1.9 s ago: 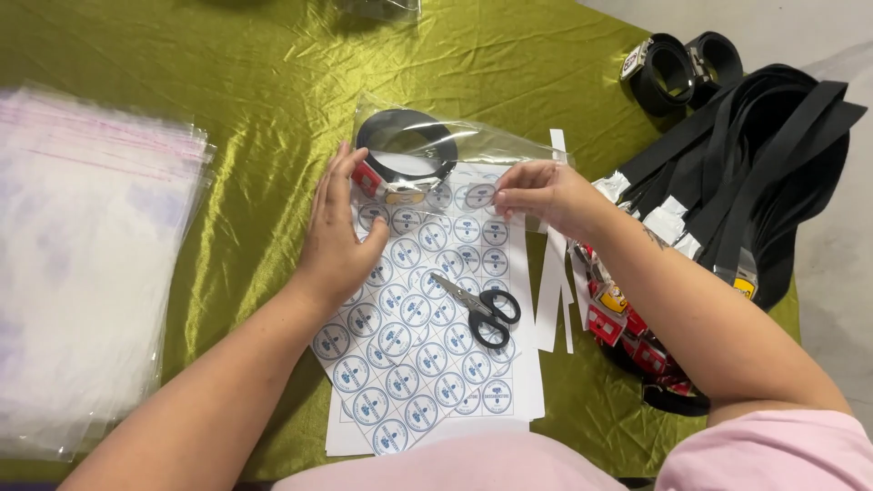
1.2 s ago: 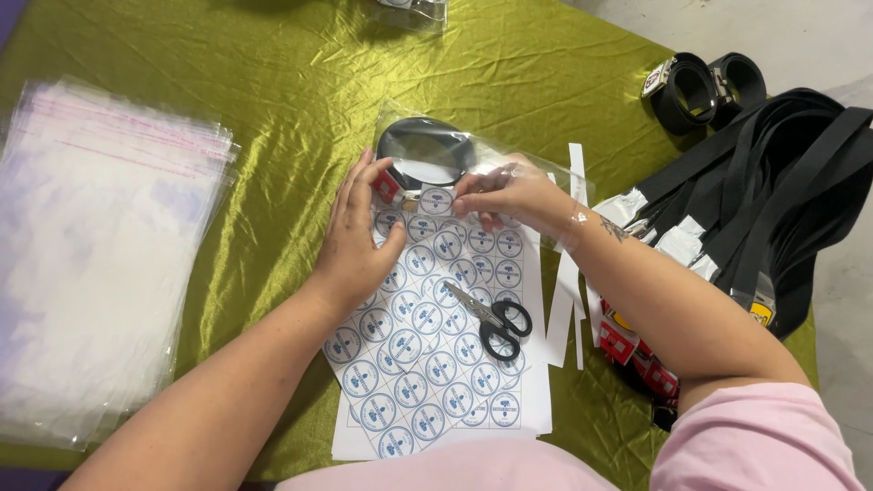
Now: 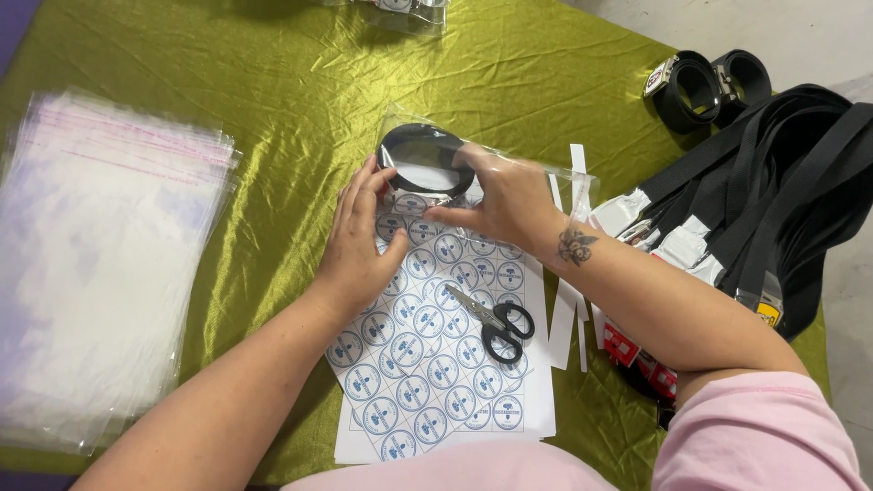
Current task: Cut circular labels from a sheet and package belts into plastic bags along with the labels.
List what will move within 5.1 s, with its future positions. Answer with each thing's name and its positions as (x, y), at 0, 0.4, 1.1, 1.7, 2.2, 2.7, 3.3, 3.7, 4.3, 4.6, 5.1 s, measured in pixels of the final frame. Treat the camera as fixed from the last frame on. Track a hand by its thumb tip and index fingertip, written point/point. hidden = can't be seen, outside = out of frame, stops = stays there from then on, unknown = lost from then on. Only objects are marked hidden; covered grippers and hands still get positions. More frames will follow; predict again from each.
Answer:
clear plastic bag with coiled black belt: (431, 164) (433, 162) (432, 163) (432, 162) (435, 164) (443, 159) (454, 168) (500, 166) (476, 242) (473, 229) (457, 226)
cut-out round label: (411, 205) (412, 203) (415, 198) (418, 197) (426, 196) (426, 196) (467, 208) hidden hidden hidden hidden
left hand: (402, 232)/(395, 172) (401, 230)/(397, 172) (401, 232)/(397, 172) (403, 232)/(399, 172) (401, 232)/(401, 175) (418, 229)/(410, 179) (430, 232)/(428, 195) (394, 207)/(372, 152) (425, 229)/(422, 213) (406, 222)/(406, 218) (393, 205)/(395, 202)
right hand: (425, 220)/(457, 169) (468, 214)/(437, 188) (498, 201)/(437, 212) (464, 213)/(418, 210) (486, 217)/(438, 214) (620, 161)/(610, 105) (519, 173)/(516, 171) (570, 172)/(572, 168) (573, 231)/(573, 232) (574, 221)/(573, 220) (551, 213)/(550, 204)

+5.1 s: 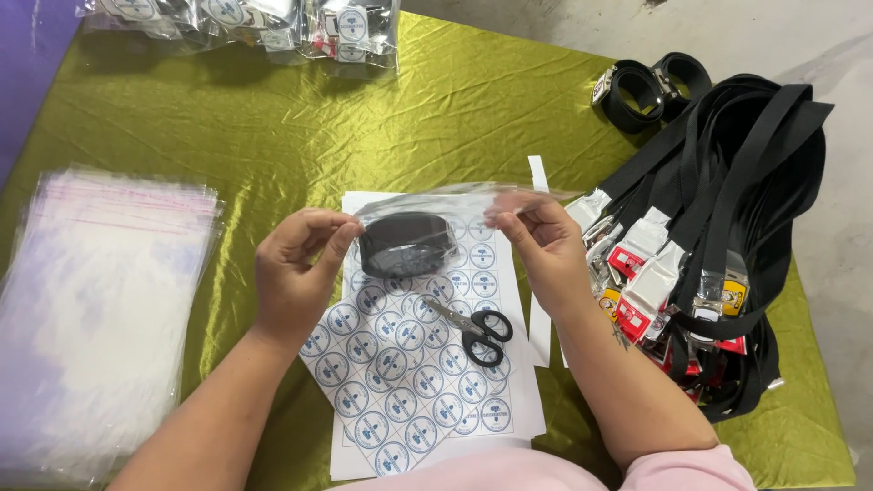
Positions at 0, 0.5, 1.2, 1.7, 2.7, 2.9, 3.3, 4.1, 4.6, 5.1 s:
clear plastic bag with coiled black belt: (413, 239) (411, 237) (417, 227) (416, 224) (413, 237) (412, 239) (412, 246) (407, 263) (408, 260) (424, 271)
left hand: (351, 226)/(353, 224) (344, 220)/(341, 216) (356, 239)/(358, 227) (346, 229)/(349, 223) (344, 224)/(349, 234) (342, 222)/(345, 238) (334, 223)/(338, 244) (335, 225)/(337, 248) (396, 258)/(391, 225) (419, 300)/(419, 242)
right hand: (499, 217)/(498, 209) (487, 220)/(489, 208) (491, 214)/(491, 206) (492, 213)/(492, 205) (489, 218)/(488, 219) (490, 218)/(489, 221) (486, 224)/(503, 187) (493, 227)/(479, 215) (487, 219)/(467, 227) (455, 287)/(450, 224)

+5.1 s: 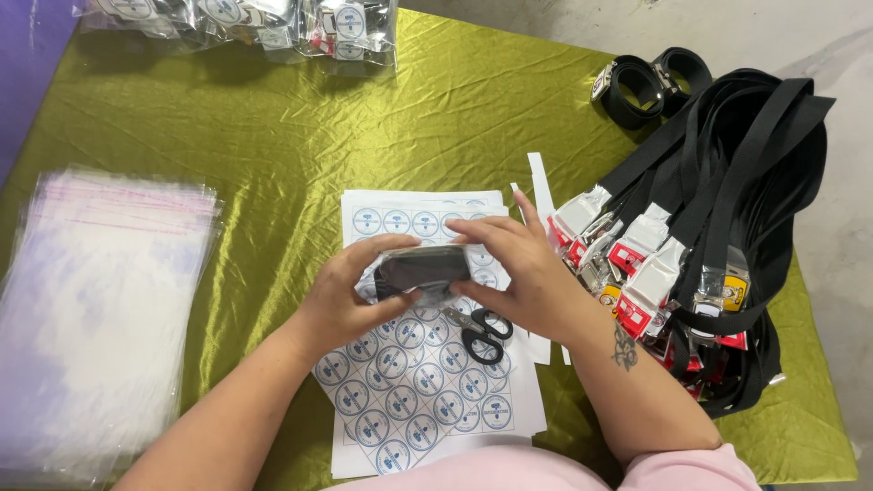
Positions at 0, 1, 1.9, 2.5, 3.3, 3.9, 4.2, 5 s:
clear plastic bag with coiled black belt: (423, 267) (412, 227) (410, 228) (411, 224) (456, 63) (451, 39) (449, 39) (441, 24)
cut-out round label: hidden (420, 272) (416, 272) (417, 258) (458, 104) (450, 68) (447, 67) (430, 57)
left hand: (418, 297)/(418, 239) (367, 226)/(385, 222) (366, 219)/(386, 224) (375, 226)/(383, 231) (357, 211)/(365, 203) (356, 206)/(362, 198) (362, 206)/(368, 198) (365, 211)/(373, 202)
right hand: (454, 284)/(448, 220) (463, 228)/(443, 219) (447, 237)/(434, 217) (455, 227)/(439, 225) (490, 71)/(492, 58) (479, 42)/(481, 48) (475, 39)/(491, 43) (449, 77)/(435, 33)

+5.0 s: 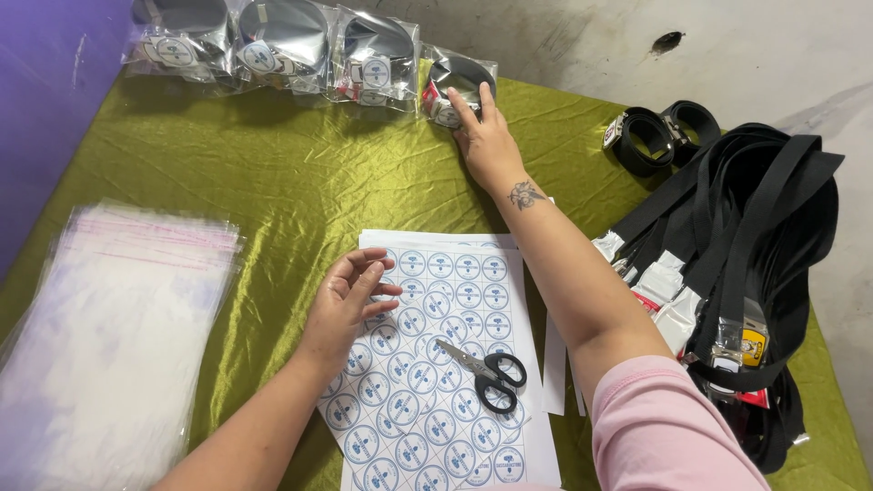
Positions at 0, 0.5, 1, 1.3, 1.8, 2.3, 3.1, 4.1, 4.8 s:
black belt with silver picture buckle: hidden hidden hidden hidden hidden (737, 234) (644, 223) (611, 256) (586, 274)
left hand: (378, 267)/(385, 256) (398, 281)/(396, 262) (432, 364)/(432, 282) (438, 331)/(425, 276) (426, 312)/(415, 271) (427, 313)/(419, 277) (440, 315)/(443, 265) (440, 360)/(450, 315) (388, 285)/(370, 238)
right hand: (462, 132)/(450, 93) (477, 134)/(467, 77) (518, 305)/(503, 262) (504, 362)/(492, 317) (687, 295)/(684, 268) (718, 295)/(730, 266) (596, 262)/(612, 221) (475, 316)/(472, 338) (457, 325)/(452, 316)

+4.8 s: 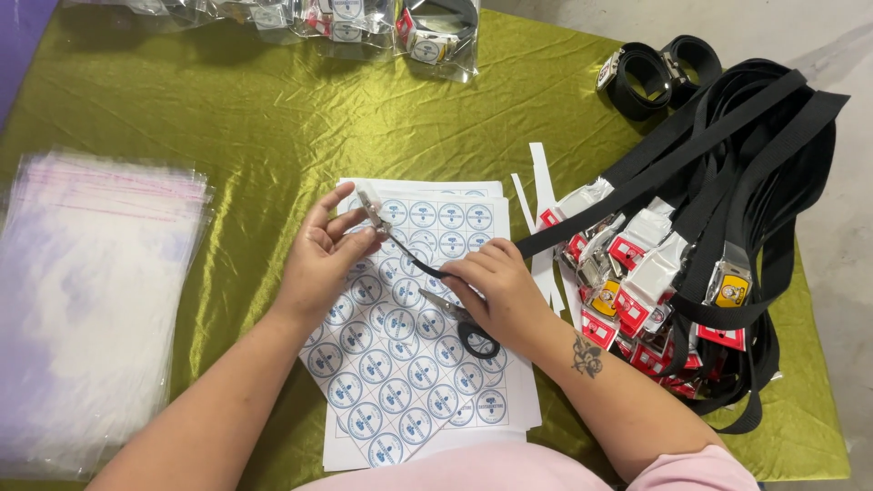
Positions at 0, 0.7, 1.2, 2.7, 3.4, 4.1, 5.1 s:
black belt with silver picture buckle: (580, 221) (553, 226) (525, 237) (423, 274) (320, 284) (393, 323) (326, 298)
left hand: (374, 236)/(354, 187) (370, 239)/(369, 240) (416, 279)/(416, 273) (388, 265)/(378, 259) (416, 302)/(408, 304) (405, 275)/(401, 271) (413, 317)/(415, 308)
right hand: (447, 277)/(441, 268) (449, 272)/(445, 267) (437, 286)/(435, 279) (449, 278)/(445, 270) (548, 244)/(552, 240) (530, 252)/(520, 239) (523, 231)/(507, 197)

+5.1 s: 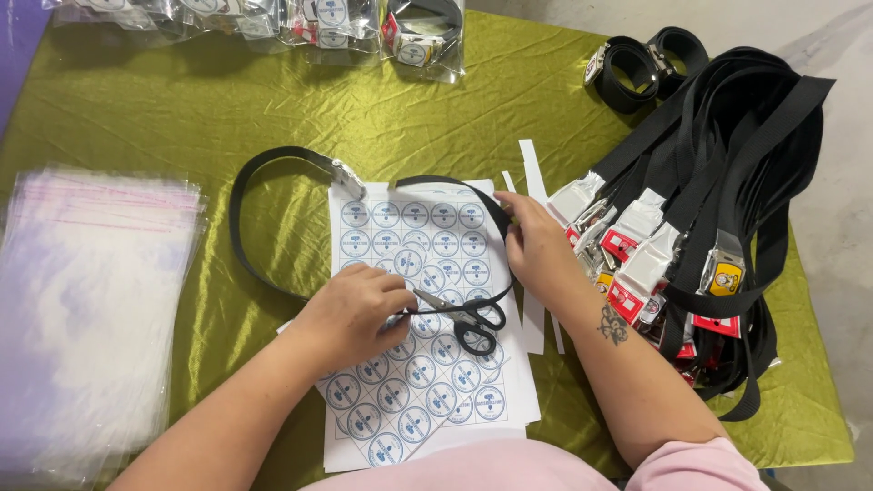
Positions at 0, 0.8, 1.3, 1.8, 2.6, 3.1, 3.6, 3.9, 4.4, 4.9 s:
black belt with silver picture buckle: (321, 303) (382, 287) (404, 264) (396, 271) (398, 262) (392, 249) (396, 242) (404, 257) (396, 250) (389, 242)
left hand: (407, 318)/(410, 310) (411, 303)/(410, 299) (411, 301)/(412, 293) (401, 285)/(399, 281) (391, 269)/(399, 247) (408, 275)/(404, 272) (401, 298)/(391, 270) (386, 271)/(387, 263) (366, 252)/(370, 241) (382, 261)/(392, 243)
right hand: (514, 229)/(497, 196) (501, 234)/(484, 206) (441, 267)/(434, 256) (465, 256)/(456, 259) (469, 260)/(456, 264) (435, 276)/(423, 273) (475, 239)/(459, 232) (463, 259)/(454, 253) (452, 260)/(450, 255) (443, 289)/(443, 275)

